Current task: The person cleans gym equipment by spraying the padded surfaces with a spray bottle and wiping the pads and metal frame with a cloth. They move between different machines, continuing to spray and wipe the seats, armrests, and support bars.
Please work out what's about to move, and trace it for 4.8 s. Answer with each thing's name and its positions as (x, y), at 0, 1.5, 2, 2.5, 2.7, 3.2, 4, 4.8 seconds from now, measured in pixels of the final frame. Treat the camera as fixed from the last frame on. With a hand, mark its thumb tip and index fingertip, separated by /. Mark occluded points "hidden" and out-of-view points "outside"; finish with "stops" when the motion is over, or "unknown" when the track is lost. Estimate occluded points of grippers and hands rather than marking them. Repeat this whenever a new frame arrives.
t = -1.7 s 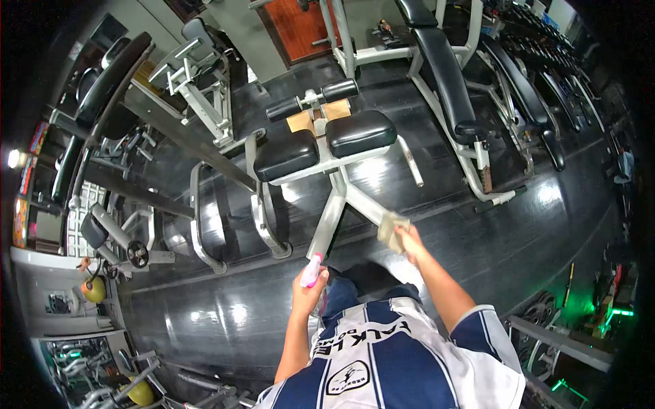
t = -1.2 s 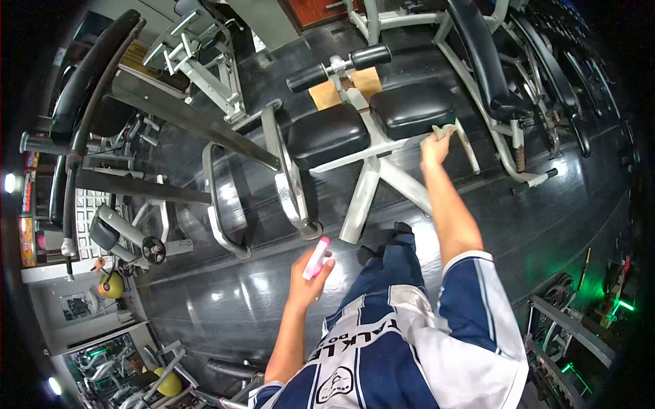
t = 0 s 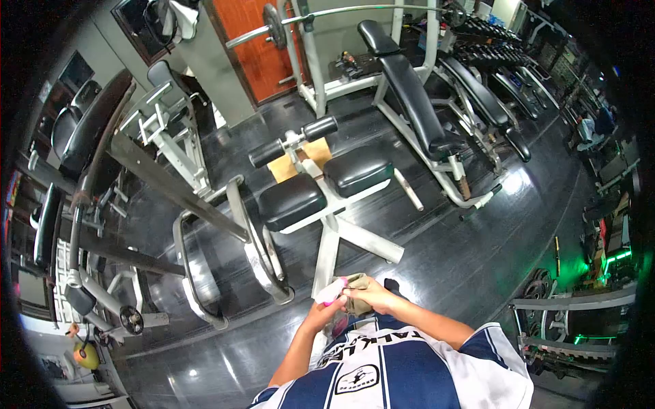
pink and white spray bottle: (331, 293) (511, 168) (451, 117) (417, 92) (415, 78) (376, 68) (371, 124) (377, 145)
beige cleaning cloth: (356, 293) (521, 179) (473, 127) (438, 85) (431, 75) (383, 63) (336, 100) (335, 99)
left hand: (342, 297)/(342, 289) (517, 172)/(510, 172) (460, 118)/(454, 119) (425, 88)/(415, 88) (423, 75)/(417, 78) (382, 62)/(377, 66) (367, 116)/(365, 130) (369, 139)/(370, 151)
right hand: (345, 291)/(340, 285) (532, 173)/(521, 171) (479, 117)/(468, 121) (440, 79)/(432, 80) (432, 68)/(425, 72) (382, 55)/(373, 61) (333, 93)/(327, 104) (333, 93)/(328, 103)

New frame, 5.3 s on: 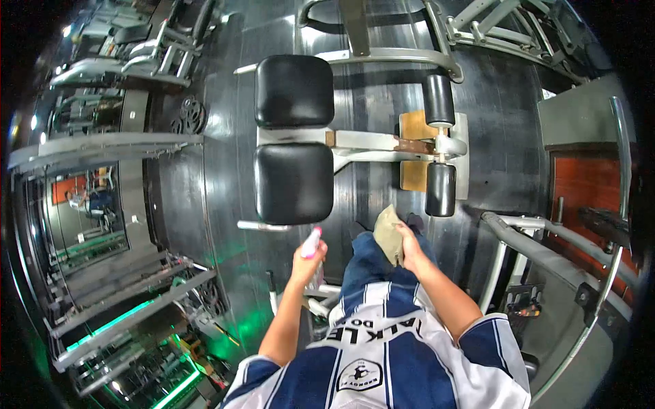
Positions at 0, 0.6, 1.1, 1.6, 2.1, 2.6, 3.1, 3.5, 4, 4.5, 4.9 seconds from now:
pink and white spray bottle: (311, 244) (318, 266) (326, 253) (352, 236) (357, 238) (340, 220) (343, 228) (336, 236) (339, 237) (345, 223) (357, 184)
beige cleaning cloth: (388, 234) (336, 189) (336, 186) (339, 106) (336, 119) (365, 149) (258, 140) (325, 137) (279, 136) (394, 154) (396, 190)
left hand: (325, 245)/(324, 243) (328, 266)/(326, 263) (337, 253)/(334, 250) (365, 232)/(362, 229) (369, 232)/(366, 230) (354, 212)/(349, 210) (355, 221)/(350, 218) (346, 229)/(342, 225) (348, 230)/(345, 226) (355, 218)/(352, 214) (366, 180)/(362, 182)
right hand: (396, 224)/(388, 216) (334, 180)/(340, 174) (336, 185)/(339, 173) (349, 84)/(339, 91) (339, 93)/(334, 93) (374, 140)/(368, 140) (262, 150)/(253, 142) (328, 141)/(331, 137) (297, 139)/(278, 139) (396, 157)/(394, 152) (403, 189)/(400, 189)

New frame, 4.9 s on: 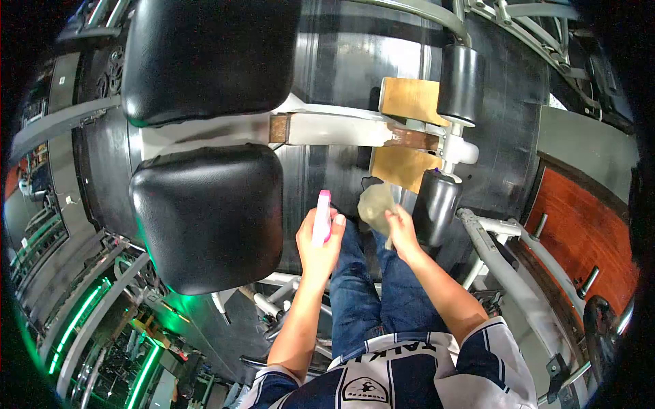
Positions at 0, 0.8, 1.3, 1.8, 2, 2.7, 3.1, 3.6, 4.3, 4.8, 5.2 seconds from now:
pink and white spray bottle: (322, 219) (310, 196) (325, 248) (324, 248) (326, 252) (317, 251) (314, 253) (330, 248) (334, 258) (327, 289) (338, 288)
beige cleaning cloth: (377, 207) (396, 170) (292, 127) (323, 106) (309, 122) (299, 121) (366, 120) (365, 111) (314, 102) (298, 125) (328, 125)
left hand: (341, 214)/(332, 213) (329, 189)/(323, 188) (341, 241)/(335, 239) (340, 242)/(334, 238) (342, 248)/(336, 244) (333, 247)/(327, 242) (328, 248)/(321, 241) (344, 239)/(336, 234) (348, 251)/(339, 246) (337, 281)/(332, 279) (349, 280)/(343, 277)
right hand: (387, 209)/(382, 205) (399, 185)/(399, 172) (304, 165)/(282, 140) (329, 106)/(329, 108) (283, 109)/(286, 106) (316, 157)/(295, 128) (365, 115)/(365, 113) (368, 115)/(369, 111) (327, 112)/(331, 105) (303, 162)/(281, 148) (343, 146)/(332, 142)

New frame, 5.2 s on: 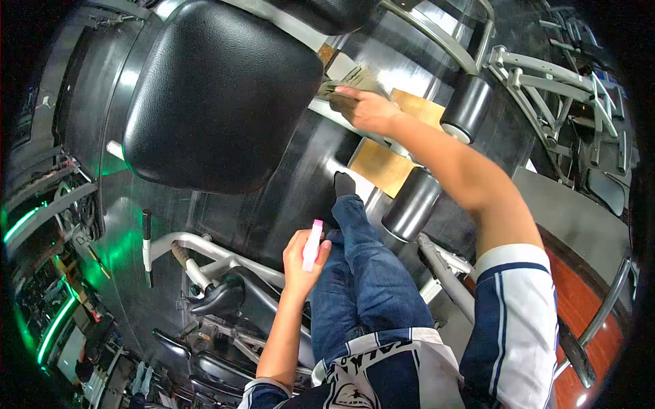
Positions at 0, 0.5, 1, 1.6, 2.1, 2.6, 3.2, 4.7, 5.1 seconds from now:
pink and white spray bottle: (312, 246) (306, 266) (356, 250) (413, 236) (404, 228) (358, 249) (336, 255) (360, 248) (372, 242)
beige cleaning cloth: (351, 88) (373, 175) (344, 284) (416, 258) (435, 177) (394, 234) (375, 209) (439, 235) (401, 230)
left hand: (327, 239)/(321, 234) (321, 263)/(314, 257) (371, 253)/(360, 245) (422, 238)/(409, 234) (413, 232)/(404, 228) (368, 255)/(360, 247) (347, 259)/(340, 252) (369, 252)/(363, 244) (383, 246)/(375, 236)
right hand: (357, 111)/(345, 106) (383, 170)/(382, 166) (349, 287)/(337, 271) (426, 262)/(421, 252) (426, 200)/(428, 179) (388, 255)/(384, 242) (389, 212)/(385, 203) (451, 230)/(452, 215) (410, 217)/(406, 207)

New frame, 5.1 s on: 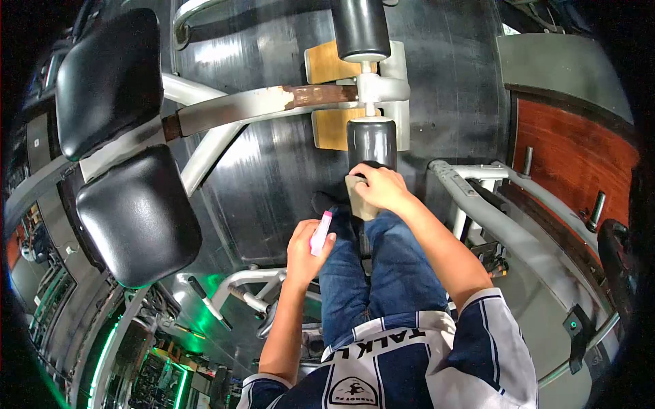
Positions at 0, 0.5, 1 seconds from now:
pink and white spray bottle: (320, 234) (329, 231) (328, 247)
beige cleaning cloth: (359, 198) (390, 117) (369, 193)
left hand: (334, 233)/(323, 225) (342, 232)/(332, 225) (338, 248)/(331, 241)
right hand: (360, 181)/(355, 171) (404, 127)/(402, 121) (371, 212)/(367, 206)

